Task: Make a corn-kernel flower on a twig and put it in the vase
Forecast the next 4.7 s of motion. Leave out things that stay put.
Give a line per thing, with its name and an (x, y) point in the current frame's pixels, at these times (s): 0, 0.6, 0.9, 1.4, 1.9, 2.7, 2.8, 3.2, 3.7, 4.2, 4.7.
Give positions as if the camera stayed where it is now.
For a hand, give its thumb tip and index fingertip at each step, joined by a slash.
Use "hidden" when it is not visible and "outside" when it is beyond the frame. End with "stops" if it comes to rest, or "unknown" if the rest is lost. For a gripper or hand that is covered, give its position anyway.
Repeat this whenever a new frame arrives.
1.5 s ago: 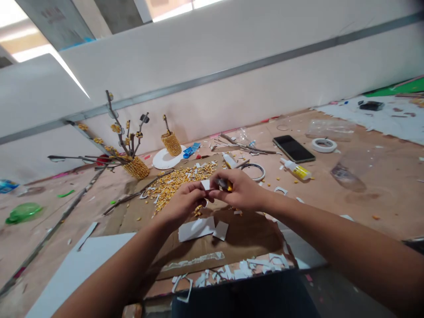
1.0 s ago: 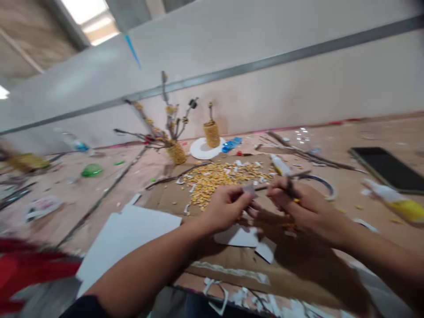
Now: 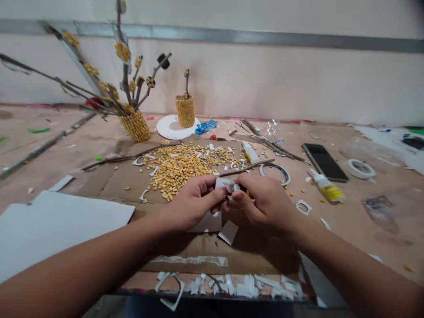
yellow utility knife: (241, 190) (246, 192) (246, 194) (247, 199) (248, 201) (250, 197) (248, 200) (250, 202) (245, 201) (249, 185) (250, 199)
small white cardboard cutout: (225, 185) (225, 187) (226, 190) (228, 195) (230, 201) (229, 193) (229, 196) (230, 201) (225, 205) (223, 183) (224, 201)
left hand: (240, 189)/(229, 200) (237, 194)/(229, 211) (233, 196)/(229, 214) (236, 200)/(231, 218) (241, 208)/(234, 223) (239, 198)/(233, 212) (239, 202)/(230, 217) (241, 207)/(232, 222) (237, 212)/(222, 225) (233, 187)/(226, 193) (235, 214)/(226, 213)
right hand: (231, 192)/(245, 199) (233, 197)/(245, 199) (234, 203)/(247, 203) (237, 204)/(245, 204) (237, 207)/(247, 205) (239, 205)/(249, 202) (240, 207)/(248, 203) (242, 214)/(248, 204) (235, 204)/(230, 194) (238, 187)/(238, 178) (238, 207)/(241, 200)

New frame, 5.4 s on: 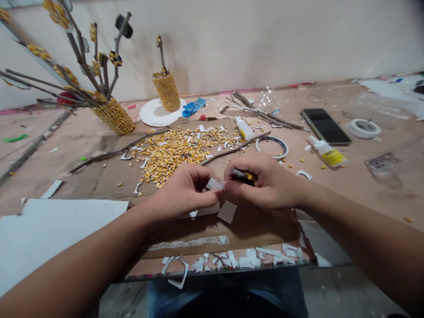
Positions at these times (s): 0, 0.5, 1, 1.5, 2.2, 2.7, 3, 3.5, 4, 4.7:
yellow utility knife: (246, 178) (248, 168) (242, 171) (243, 174) (243, 178) (239, 171) (239, 174) (241, 184) (241, 182) (240, 179)
small white cardboard cutout: (215, 185) (217, 162) (216, 166) (215, 170) (221, 180) (213, 167) (216, 176) (222, 186) (220, 183) (217, 182)
left hand: (226, 198)/(221, 198) (227, 170)/(220, 176) (219, 171)/(218, 178) (223, 177)/(216, 186) (230, 191)/(222, 197) (223, 173)/(218, 182) (227, 180)/(212, 192) (237, 195)/(219, 203) (231, 200)/(225, 195) (232, 193)/(217, 197)
right hand: (226, 186)/(232, 188) (225, 171)/(237, 178) (224, 177)/(234, 177) (224, 186)/(236, 181) (228, 198)/(239, 181) (222, 179)/(219, 162) (229, 185)/(237, 179) (231, 194)/(238, 183) (228, 184)/(222, 179) (229, 185)/(232, 182)

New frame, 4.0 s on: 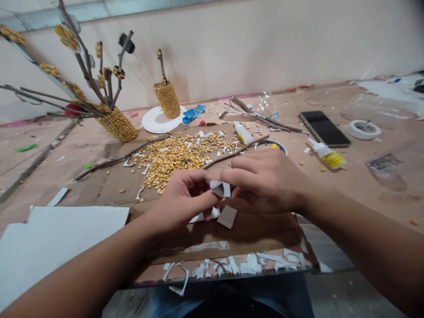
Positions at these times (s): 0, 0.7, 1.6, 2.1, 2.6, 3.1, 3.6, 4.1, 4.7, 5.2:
yellow utility knife: (237, 188) (236, 185) (224, 200) (246, 186) stops
small white cardboard cutout: (219, 188) (216, 187) (191, 153) (192, 158) hidden hidden hidden hidden (215, 177) (217, 182)
thin tape roll with dark core: (270, 149) (270, 149) (270, 149) (270, 149) (266, 148) (236, 155) (227, 167) (245, 175) (239, 181) (234, 178)
left hand: (229, 205)/(223, 200) (230, 199)/(215, 203) (201, 155)/(197, 162) (201, 154)/(197, 162) (202, 167)/(201, 170) (217, 181)/(216, 174) (213, 183)/(215, 188) (207, 177)/(206, 172) (218, 185)/(218, 172) (219, 189)/(222, 176)
right hand: (227, 190)/(221, 184) (227, 191)/(231, 187) (221, 198)/(229, 194) (266, 140)/(265, 141) (271, 159)/(271, 158) (228, 179)/(236, 183) (223, 180)/(222, 175) (232, 173)/(229, 175) (226, 177)/(230, 178) (225, 180)/(232, 184)

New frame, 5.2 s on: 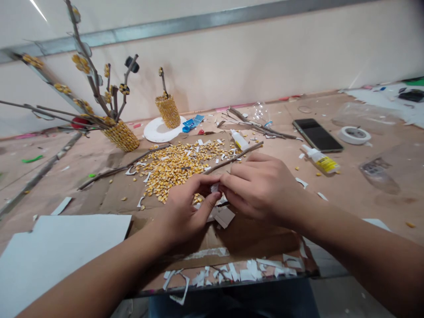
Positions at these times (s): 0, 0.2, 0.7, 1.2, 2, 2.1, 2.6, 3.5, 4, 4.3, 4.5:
small white cardboard cutout: (215, 188) (214, 189) hidden hidden (172, 158) (174, 159) (183, 163) (198, 169) (204, 177) (207, 181) (208, 182)
thin tape roll with dark core: (231, 184) (229, 183) (227, 181) (229, 178) (240, 166) (235, 163) (221, 190) (223, 180) (225, 181) (228, 180) (229, 180)
left hand: (217, 195)/(220, 182) (215, 192)/(219, 184) (211, 182)/(213, 182) (214, 187)/(217, 191) (185, 156)/(180, 166) (185, 152)/(183, 157) (199, 178)/(205, 180) (204, 176)/(198, 177) (210, 186)/(207, 174) (212, 189)/(210, 178) (211, 189)/(212, 178)
right hand: (222, 186)/(230, 189) (222, 187)/(229, 191) (218, 184)/(226, 185) (222, 190)/(228, 193) (230, 183)/(242, 196) (226, 177)/(236, 186) (223, 177)/(222, 180) (224, 174)/(221, 172) (220, 180)/(217, 177) (224, 179)/(216, 177) (227, 180)/(217, 178)

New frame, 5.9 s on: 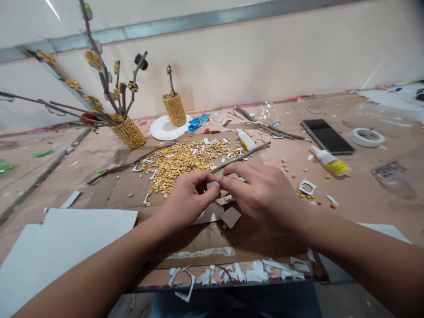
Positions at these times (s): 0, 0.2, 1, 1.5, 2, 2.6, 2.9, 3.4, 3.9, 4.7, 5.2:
yellow utility knife: (229, 199) (229, 199) (229, 199) (229, 199) (251, 180) (257, 205) (258, 214) (267, 220) (272, 227) (263, 223) (261, 216)
small white cardboard cutout: (213, 185) (211, 181) (195, 161) (197, 164) (204, 171) (214, 179) (217, 184) (216, 185) (217, 185) (217, 186) (213, 180)
thin tape roll with dark core: (235, 181) (233, 179) (247, 176) (253, 163) stops
left hand: (223, 186)/(222, 194) (224, 178)/(217, 189) (203, 164)/(197, 152) (202, 165)/(197, 158) (212, 168)/(209, 178) (222, 176)/(219, 186) (224, 181)/(221, 191) (225, 183)/(221, 192) (227, 182)/(221, 193) (227, 184)/(221, 194) (224, 179)/(222, 183)
right hand: (229, 183)/(221, 182) (232, 182)/(222, 176) (246, 171)/(241, 180) (251, 182)/(245, 181) (251, 187)/(250, 190) (226, 180)/(238, 199) (225, 185)/(232, 208) (224, 186)/(232, 209) (224, 186)/(231, 209) (224, 190)/(231, 210) (227, 186)/(237, 205)

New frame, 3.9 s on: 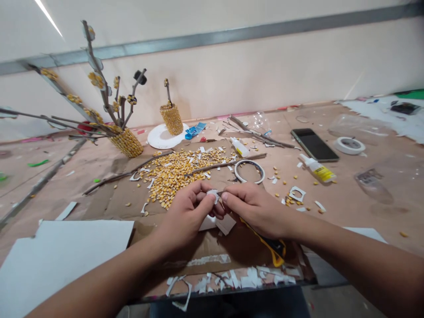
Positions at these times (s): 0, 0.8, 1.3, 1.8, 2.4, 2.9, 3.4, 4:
yellow utility knife: (260, 237) (252, 232) (248, 226) (247, 231) (251, 231) (252, 233) (242, 213) (263, 230)
left hand: (221, 193)/(217, 203) (222, 195)/(217, 204) (219, 191)/(217, 194) (220, 196)/(221, 199) (219, 196)/(223, 198) (222, 198)/(225, 196) (222, 202)/(219, 187) (223, 211)/(212, 190)
right hand: (220, 197)/(226, 218) (220, 200)/(226, 219) (221, 197)/(232, 214) (221, 200)/(228, 219) (221, 201)/(227, 218) (221, 204)/(227, 221) (220, 211)/(236, 225) (222, 201)/(241, 216)

